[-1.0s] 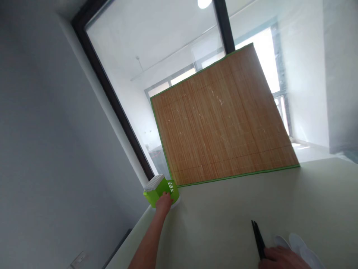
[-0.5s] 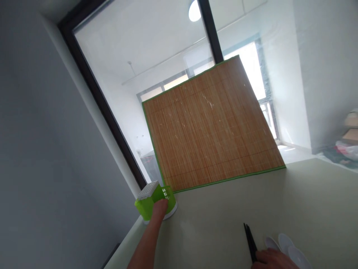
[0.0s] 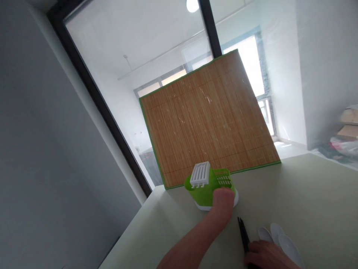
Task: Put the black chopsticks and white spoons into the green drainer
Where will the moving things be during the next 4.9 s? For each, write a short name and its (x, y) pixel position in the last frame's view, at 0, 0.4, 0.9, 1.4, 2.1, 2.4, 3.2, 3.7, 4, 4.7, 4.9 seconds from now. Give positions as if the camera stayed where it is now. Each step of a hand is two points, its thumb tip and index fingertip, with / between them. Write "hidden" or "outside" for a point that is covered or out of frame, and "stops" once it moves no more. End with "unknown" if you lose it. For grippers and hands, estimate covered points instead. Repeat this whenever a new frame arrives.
green utensil drainer: (210, 189) (229, 194) stops
pair of black chopsticks: (244, 237) (244, 237) (244, 237) (244, 237) (239, 246) (240, 247) (233, 232) (237, 232) (233, 226) (212, 175) (214, 176)
left hand: (226, 195)/(226, 196) (254, 200)/(256, 203) (243, 219)/(240, 220) (240, 257)/(240, 262) (238, 255)/(238, 260) (238, 255)/(238, 260) (232, 232)/(234, 226) (236, 230)/(237, 228) (230, 220)/(232, 220) (211, 171)/(210, 171) (214, 175)/(213, 174)
right hand: outside/(247, 268) outside outside (257, 265)/outside (257, 260)/(253, 260) (254, 259)/(252, 259) (235, 236)/(239, 240) (240, 239)/(248, 248) (241, 240)/(241, 244) (246, 251)/(242, 257) (247, 256)/(242, 260)

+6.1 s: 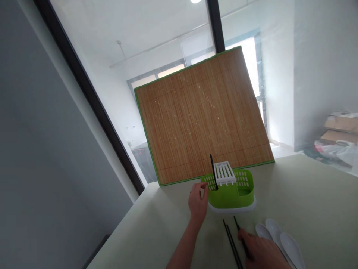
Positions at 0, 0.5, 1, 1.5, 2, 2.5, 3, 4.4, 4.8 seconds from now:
pair of black chopsticks: (243, 239) (240, 239) (242, 234) (238, 233) (236, 224) (238, 226) (238, 228) (208, 171) (213, 173)
left hand: (206, 188)/(207, 185) (221, 224)/(225, 226) (227, 227)/(230, 233) (235, 230)/(240, 243) (235, 218)/(234, 212) (238, 211)/(236, 206) (236, 218)/(238, 218) (205, 159)/(204, 159) (212, 165)/(211, 165)
right hand: (256, 260)/(239, 240) (256, 254)/(239, 232) (256, 245)/(239, 225) (249, 241)/(235, 226) (236, 222)/(237, 219) (237, 223)/(235, 219) (238, 232)/(238, 239) (239, 228)/(234, 229) (241, 234)/(234, 237)

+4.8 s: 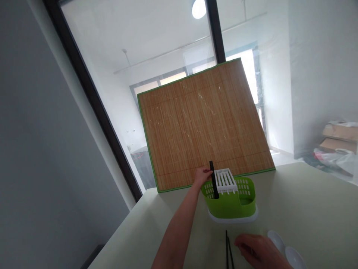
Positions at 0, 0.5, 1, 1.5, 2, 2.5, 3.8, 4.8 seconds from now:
pair of black chopsticks: (229, 250) (229, 250) (229, 250) (224, 247) (225, 247) (239, 243) (206, 180) (211, 181)
left hand: (213, 172)/(212, 172) (214, 171)/(213, 173) (203, 194)/(205, 195) outside/(226, 264) (227, 242)/(226, 243) (236, 232)/(235, 227) (206, 171)/(205, 171) (209, 176)/(211, 181)
right hand: (244, 248)/(237, 251) (243, 251)/(237, 254) (244, 251)/(238, 254) (245, 250)/(241, 253) outside/(233, 260) (239, 255)/(235, 255) (241, 255)/(238, 259) (244, 251)/(242, 257)

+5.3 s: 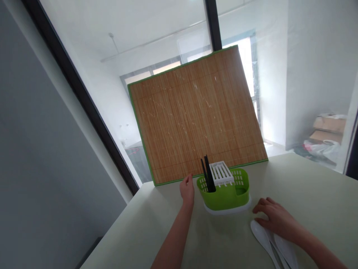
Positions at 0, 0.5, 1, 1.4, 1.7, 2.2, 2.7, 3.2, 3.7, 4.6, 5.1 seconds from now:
white plastic spoon: (264, 239) (258, 242) (241, 238) (238, 232) (196, 178) (203, 179) stops
white plastic spoon: (286, 252) (286, 252) (286, 252) (286, 252) (286, 252) (286, 252) (286, 252) (286, 252) (259, 241) (220, 227) (225, 229)
left hand: (191, 176)/(193, 175) (198, 204)/(198, 199) (230, 223)/(230, 214) (228, 220)/(231, 220) (187, 171)/(187, 173) (198, 176)/(199, 177) (199, 177)/(198, 177) (201, 204)/(201, 203) (215, 215)/(218, 216) (214, 216)/(217, 214) (224, 214)/(224, 213)
right hand: (259, 218)/(254, 216) (252, 219)/(253, 223) (242, 216)/(236, 211) (240, 221)/(234, 210) (242, 219)/(237, 210) (242, 217)/(238, 214) (242, 214)/(239, 211) (263, 208)/(260, 210) unknown

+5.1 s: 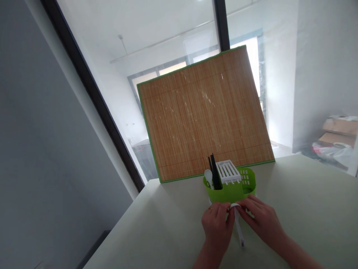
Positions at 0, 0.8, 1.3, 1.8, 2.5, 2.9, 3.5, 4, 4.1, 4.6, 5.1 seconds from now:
white plastic spoon: (237, 219) (210, 174) stops
white plastic spoon: (283, 238) (283, 238) (283, 238) (282, 235) (244, 208) (246, 207) (252, 196) (215, 168) (213, 166) (211, 175) (213, 174)
left hand: (231, 210)/(231, 209) (202, 168)/(202, 170) (205, 174)/(201, 168) (239, 222)/(240, 214) (231, 211)/(232, 206) (232, 206)/(233, 205) (226, 204)/(229, 200) (201, 169)/(200, 167) (200, 167)/(199, 166) (203, 175)/(202, 177) (206, 175)/(204, 177)
right hand: (239, 208)/(238, 209) (269, 206)/(268, 209) (270, 209)/(268, 211) (271, 228)/(280, 233) (241, 207)/(240, 207) (241, 206)/(240, 206) (245, 211)/(241, 206) (245, 213)/(240, 211) (245, 213)/(240, 211) (244, 215)/(239, 214) (244, 216)/(239, 216)

